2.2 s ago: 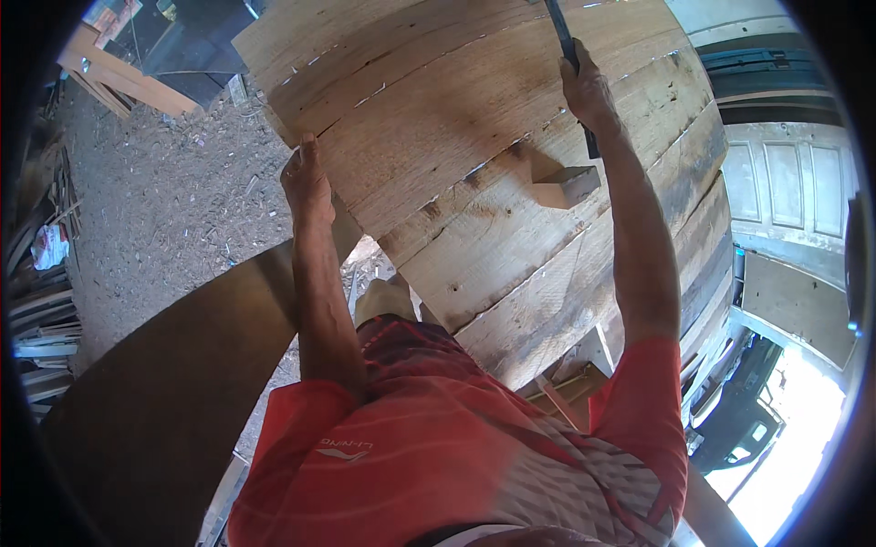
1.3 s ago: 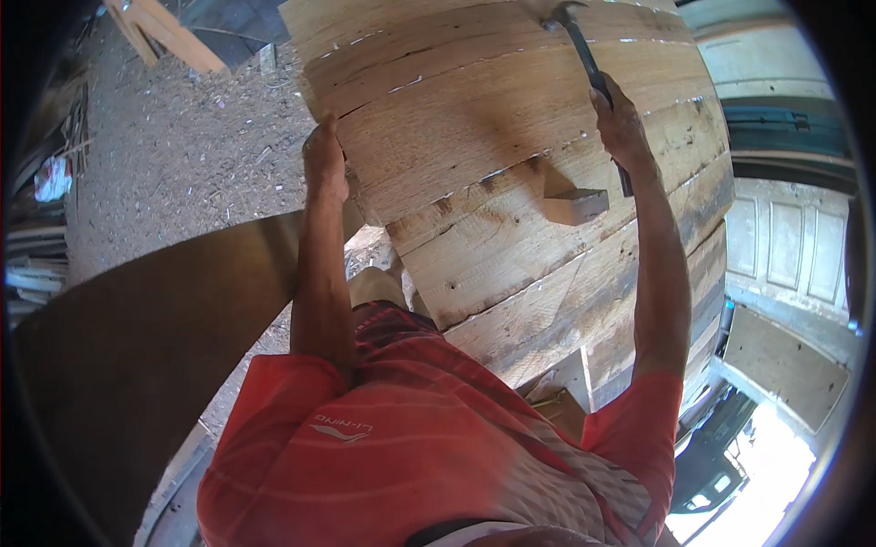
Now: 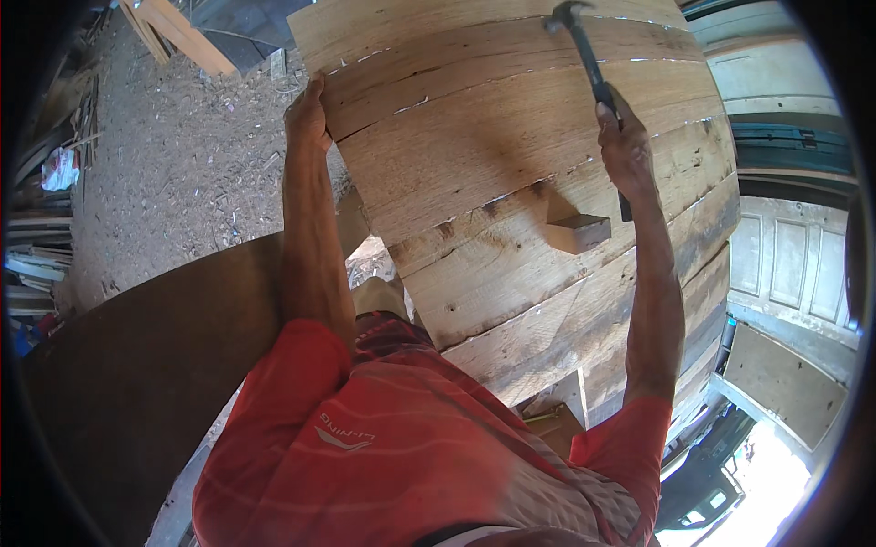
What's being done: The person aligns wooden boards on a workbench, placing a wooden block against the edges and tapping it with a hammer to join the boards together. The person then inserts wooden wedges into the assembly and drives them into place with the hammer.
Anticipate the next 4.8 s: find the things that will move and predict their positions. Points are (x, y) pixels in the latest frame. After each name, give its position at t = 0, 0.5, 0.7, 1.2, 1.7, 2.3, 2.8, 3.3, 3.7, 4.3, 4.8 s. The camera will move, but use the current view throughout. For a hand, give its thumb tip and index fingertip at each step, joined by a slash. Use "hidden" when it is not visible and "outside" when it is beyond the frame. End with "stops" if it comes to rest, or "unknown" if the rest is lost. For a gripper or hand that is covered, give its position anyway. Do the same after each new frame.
claw hammer with dark handle: (598, 85) (519, 75) (518, 71) (528, 76) (641, 75) (651, 110) (585, 368) (416, 400) (294, 334) (228, 214) (355, 47)
left hand: (318, 72)/(330, 74) (322, 71)/(330, 75) (324, 70)/(332, 76) (319, 75)/(327, 80) (322, 72)/(333, 76) (311, 72)/(319, 91) (402, 258)/(392, 201) (324, 368)/(326, 359) (209, 274)/(218, 288) (198, 171)/(206, 169) (199, 132)/(198, 129)
right hand: (603, 107)/(605, 91) (538, 103)/(537, 70) (532, 100)/(534, 70) (546, 103)/(552, 74) (623, 89)/(633, 76) (652, 130)/(649, 133) (544, 390)/(546, 383) (408, 417)/(416, 419) (294, 356)/(312, 346) (216, 241)/(235, 245) (321, 51)/(327, 73)

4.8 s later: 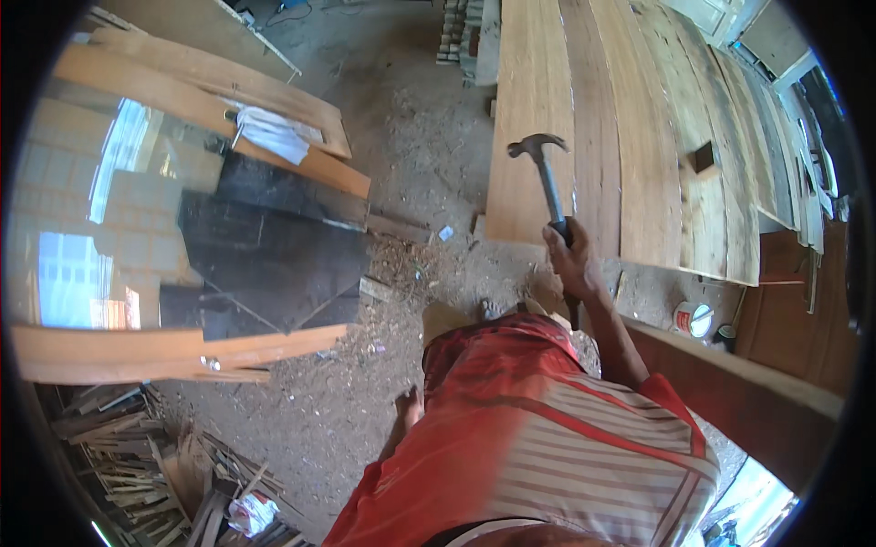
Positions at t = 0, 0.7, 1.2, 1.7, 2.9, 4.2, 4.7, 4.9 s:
claw hammer with dark handle: (554, 208) (536, 115) (526, 41) (499, 32) (503, 31) (518, 9) outside outside
left hand: (419, 385)/(409, 386) (361, 94)/(364, 98) outside (500, 10)/(502, 32) (495, 14)/(491, 31) outside stops
right hand: (546, 231)/(552, 238) (524, 119)/(528, 129) (514, 42)/(524, 51) (485, 31)/(490, 41) (487, 28)/(490, 38) (506, 3)/(510, 13) outside outside/(526, 2)

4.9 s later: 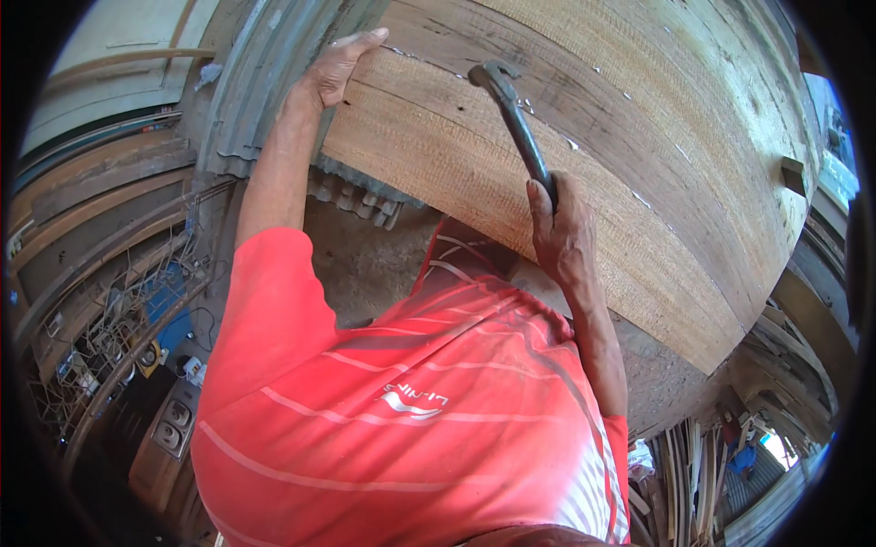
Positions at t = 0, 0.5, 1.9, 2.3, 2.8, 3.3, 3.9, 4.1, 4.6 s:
claw hammer with dark handle: (531, 156) (552, 114) (521, 152) (536, 136) (612, 173) (628, 207) (626, 201) (625, 207) (616, 207)
left hand: (381, 29)/(393, 41) outside outside outside outside outside (394, 3)/(393, 14) outside outside
right hand: (531, 189)/(546, 181) (554, 146)/(566, 146) (527, 184)/(542, 180) (538, 171)/(557, 176) (604, 204)/(611, 210) (612, 227)/(619, 236) (613, 225)/(618, 232) (612, 227)/(617, 233) (605, 229)/(613, 234)

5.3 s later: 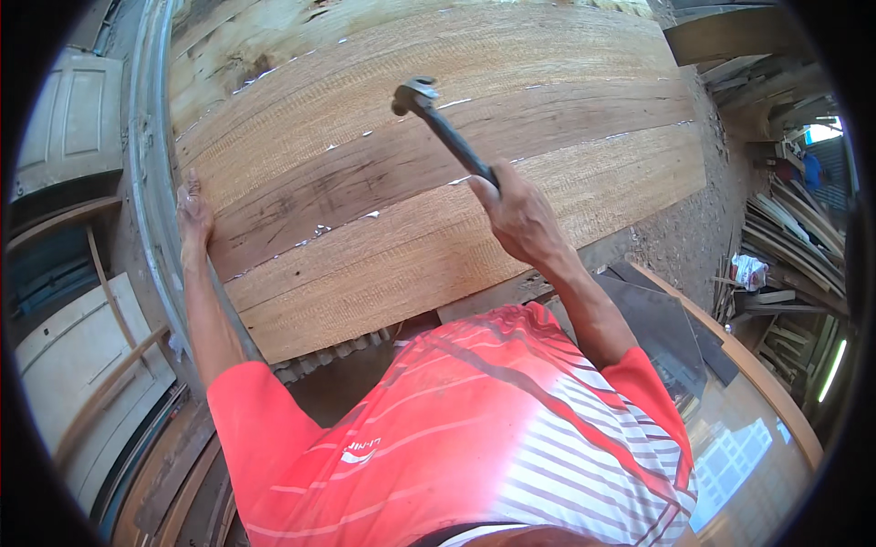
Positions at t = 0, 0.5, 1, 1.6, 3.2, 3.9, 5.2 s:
claw hammer with dark handle: (463, 152) (476, 175) (475, 170) (580, 320) (457, 334) (601, 332) (505, 106)
left hand: (192, 176)/(191, 185) (189, 170)/(184, 184) (413, 148)/(396, 119) (457, 141)/(405, 133) (461, 130)/(383, 106) (457, 160)/(412, 111) (471, 155)/(434, 119)
right hand: (477, 185)/(497, 185) (483, 206)/(502, 205) (481, 200)/(499, 201) (564, 315)/(560, 324) (461, 320)/(455, 324) (591, 335)/(595, 322) (518, 140)/(522, 101)

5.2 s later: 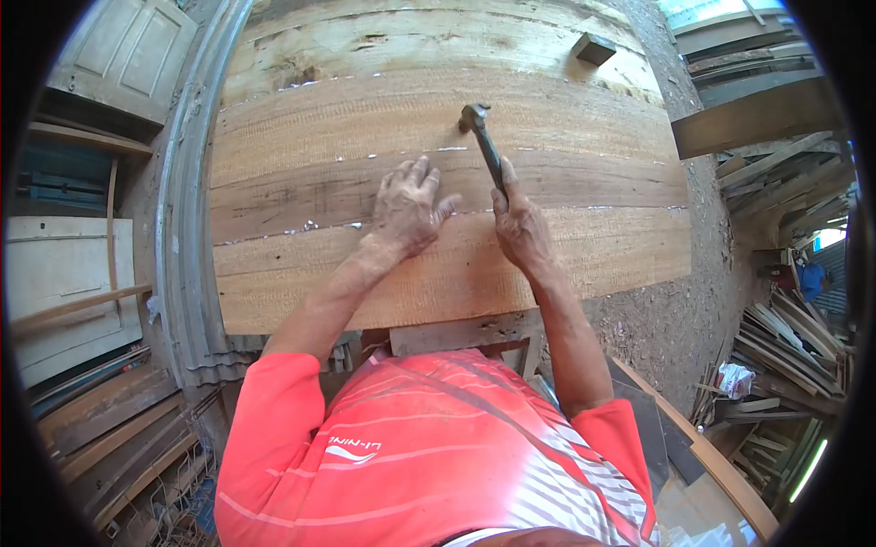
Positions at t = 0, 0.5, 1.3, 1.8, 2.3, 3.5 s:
claw hammer with dark handle: (493, 161) (491, 109) (482, 146) (495, 199) (481, 195) (684, 328)
left hand: (454, 199)/(431, 163) (436, 114)/(420, 81) (427, 105)/(410, 82) (212, 121)/(221, 129) (245, 122)/(220, 112) (477, 158)/(443, 127)
right hand: (498, 193)/(509, 159) (497, 131)/(505, 103) (487, 165)/(494, 137) (495, 221)/(503, 194) (481, 227)/(492, 217) (679, 335)/(672, 342)

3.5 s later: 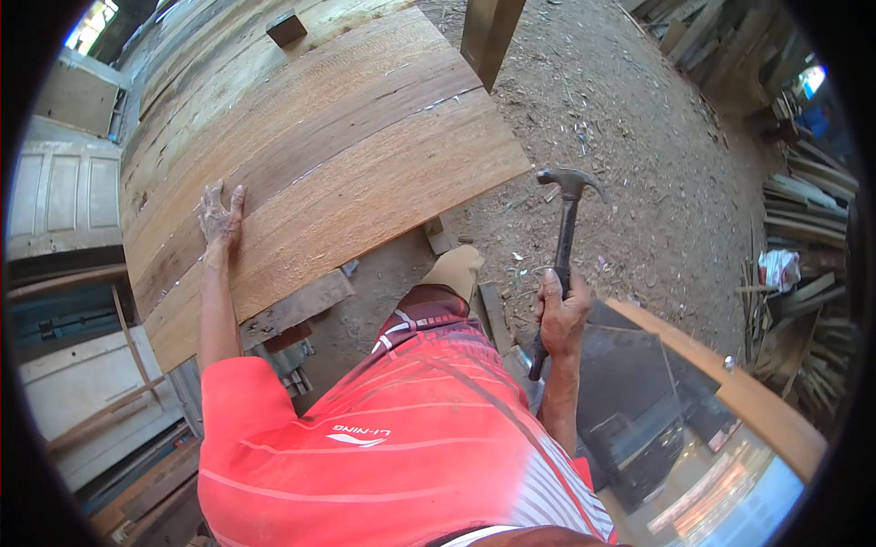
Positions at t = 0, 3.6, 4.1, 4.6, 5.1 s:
claw hammer with dark handle: (563, 257) hidden hidden outside outside
left hand: (240, 191)/(217, 182) (407, 124)/(406, 125) (452, 156)/(450, 154) (456, 47)/(458, 51) outside

